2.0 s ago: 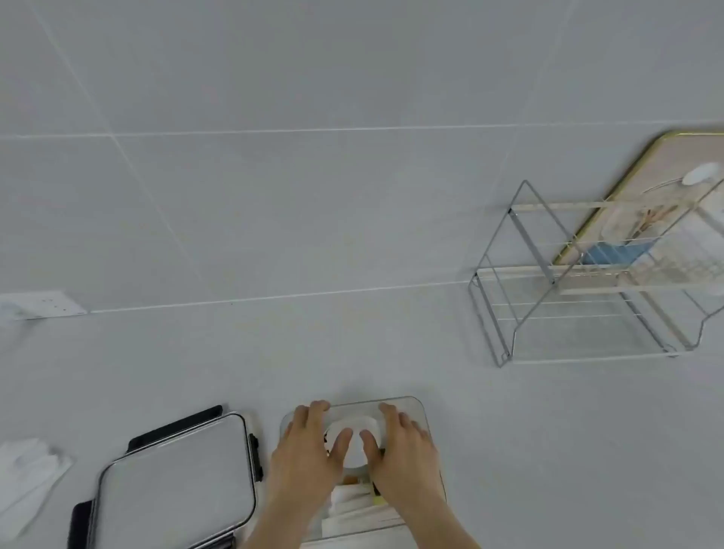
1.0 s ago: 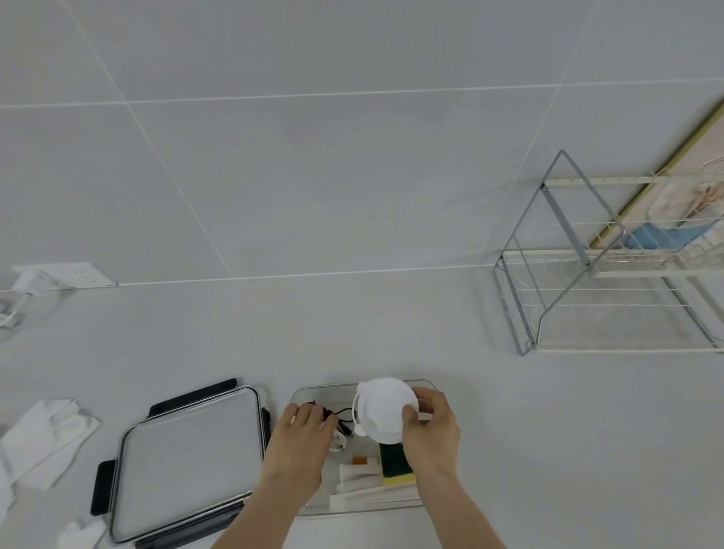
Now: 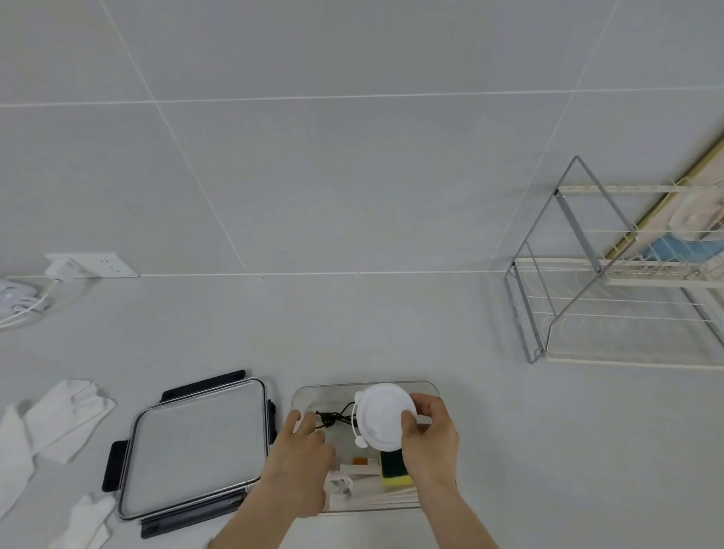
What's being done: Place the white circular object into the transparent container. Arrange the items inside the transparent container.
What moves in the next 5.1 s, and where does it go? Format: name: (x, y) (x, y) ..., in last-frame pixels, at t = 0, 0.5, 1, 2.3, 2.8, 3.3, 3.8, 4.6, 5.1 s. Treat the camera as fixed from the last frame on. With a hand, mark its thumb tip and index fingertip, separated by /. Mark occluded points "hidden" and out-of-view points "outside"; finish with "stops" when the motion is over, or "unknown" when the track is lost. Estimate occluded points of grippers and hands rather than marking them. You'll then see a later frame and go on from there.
white round lidded cup: (385, 417) (387, 413) (382, 417) (283, 393) (301, 376) (392, 403) (408, 421) (406, 397) (406, 397)
green and yellow sponge: (395, 466) (395, 466) (395, 466) (308, 425) (333, 409) stops
coiled black cable: (333, 418) (347, 419) (338, 461) (315, 452) (315, 452) (315, 452) (315, 452) (309, 453) (342, 455)
coiled white cable: (338, 483) (323, 478) (323, 478) (323, 478) (323, 478) (323, 478) (323, 478) (302, 475) (340, 482)
bunch of paper-wrapped sticks: (374, 492) (374, 492) (374, 492) (374, 492) (374, 492) (374, 492) (374, 492) (385, 479) (382, 477)
left hand: (321, 481)/(322, 462) (294, 481)/(321, 442) (297, 493)/(315, 475) (268, 393)/(264, 387) (286, 374)/(279, 371) (385, 410)/(362, 395) (401, 423)/(372, 413) (380, 479)/(377, 481) (320, 501)/(344, 474)
right hand: (409, 416)/(409, 400) (411, 413)/(412, 397) (406, 416)/(406, 401) (322, 462)/(317, 421) (355, 401)/(344, 397) (444, 398)/(448, 388) (438, 424)/(439, 407) (400, 463)/(391, 462) (355, 490)/(358, 455)

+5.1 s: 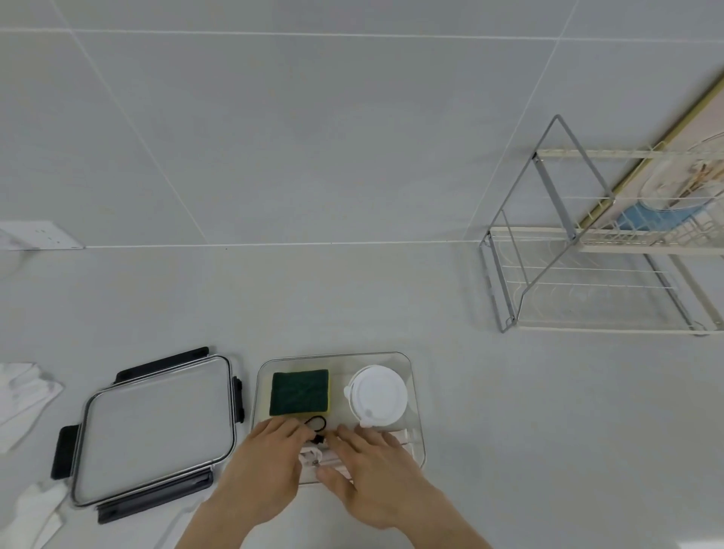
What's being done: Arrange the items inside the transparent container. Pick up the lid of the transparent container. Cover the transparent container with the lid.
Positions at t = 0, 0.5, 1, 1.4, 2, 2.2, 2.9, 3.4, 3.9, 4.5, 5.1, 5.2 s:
transparent rectangular container: (337, 419) (339, 419) (350, 383) (352, 371) stops
clear lid with black latches: (156, 431) (156, 431) (156, 431) (156, 431) (150, 421) (158, 427) (136, 401) (284, 273) (358, 332) (352, 367) stops
coiled black cable: (313, 429) (310, 433) (326, 398) (309, 383) stops
coiled white cable: (311, 455) (311, 459) (322, 420) (311, 404) stops
bunch of paper-wrapped sticks: (353, 449) (352, 457) (358, 422) (362, 414) (373, 407) stops
left hand: (289, 476)/(314, 448) (295, 444)/(303, 433) (312, 387)/(319, 389) (254, 357)/(264, 352) (92, 434)/(45, 432) (85, 438)/(41, 438) (32, 410)/(37, 396) (165, 268)/(180, 247) (264, 346)/(274, 338) (275, 373)/(265, 371) (272, 376)/(265, 352) (274, 369)/(267, 354)
right hand: (323, 466)/(328, 429) (321, 477)/(332, 445) (342, 447)/(360, 427) (327, 407)/(339, 403) (177, 421)/(215, 386) (204, 414)/(234, 389) (201, 382)/(196, 383) (381, 288)/(373, 274) (465, 337)/(446, 324) (432, 371)/(431, 345) (430, 372)/(431, 352) (429, 372)/(434, 357)

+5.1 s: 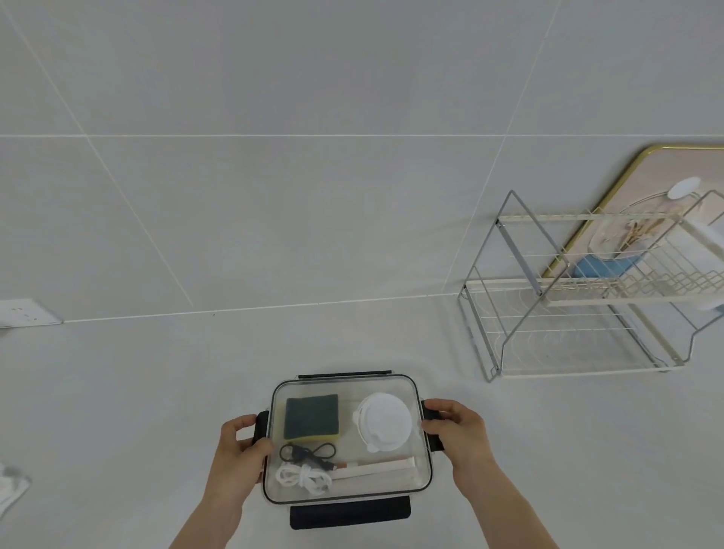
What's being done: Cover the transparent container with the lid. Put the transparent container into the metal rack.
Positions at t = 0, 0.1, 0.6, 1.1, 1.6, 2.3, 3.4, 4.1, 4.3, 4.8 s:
transparent rectangular container: (347, 441) (347, 441) (347, 441) (347, 441) (347, 441) (347, 441) (347, 441) (346, 437) (347, 437) (356, 409)
clear lid with black latches: (347, 438) (347, 438) (346, 437) (346, 435) (346, 432) (345, 430) (344, 428) (347, 430) (348, 431) (362, 411)
left hand: (268, 450)/(259, 425) (269, 442)/(261, 426) (277, 413)/(262, 398) (274, 413)/(276, 408) (380, 483)/(366, 420) (384, 494)/(365, 417) (331, 387)/(314, 370) (307, 425)/(271, 387) (304, 431)/(274, 391) (310, 403)/(274, 359)
right hand: (425, 431)/(424, 410) (425, 431)/(428, 415) (407, 408)/(428, 389) (414, 403)/(410, 397) (410, 401)/(424, 387) (409, 399)/(423, 385) (350, 387)/(361, 360) (375, 423)/(418, 369) (376, 423)/(416, 369) (395, 394)/(441, 336)

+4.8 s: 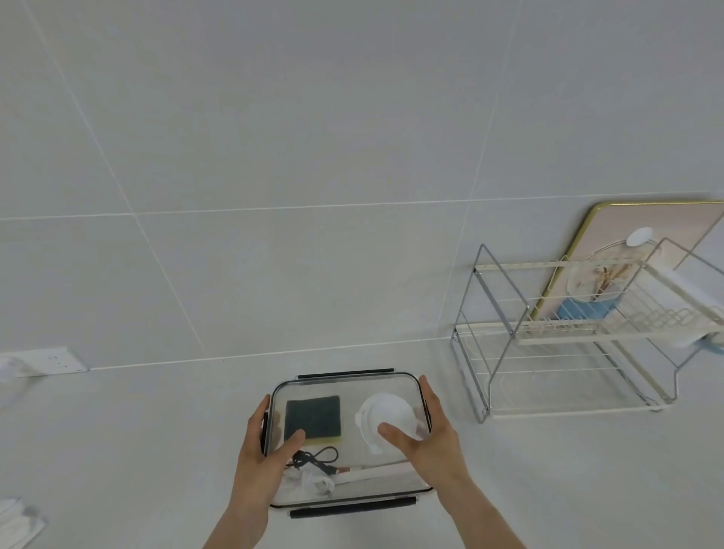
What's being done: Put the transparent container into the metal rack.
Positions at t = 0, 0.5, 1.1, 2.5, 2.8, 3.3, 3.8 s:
transparent rectangular container: (347, 444) (364, 461) (548, 487) (577, 378) (567, 362) (551, 346) (557, 343)
clear lid with black latches: (347, 439) (364, 457) (553, 484) (585, 372) (573, 358) (556, 341) (562, 338)
left hand: (304, 435)/(273, 395) (304, 444)/(261, 409) (493, 473)/(450, 436) (592, 417)/(562, 377) (577, 394)/(546, 361) (549, 380)/(528, 350) (561, 376)/(542, 344)
right hand: (380, 426)/(422, 373) (426, 438)/(466, 383) (628, 493)/(652, 481) (615, 411)/(602, 372) (602, 397)/(588, 358) (581, 377)/(575, 338) (582, 374)/(579, 339)

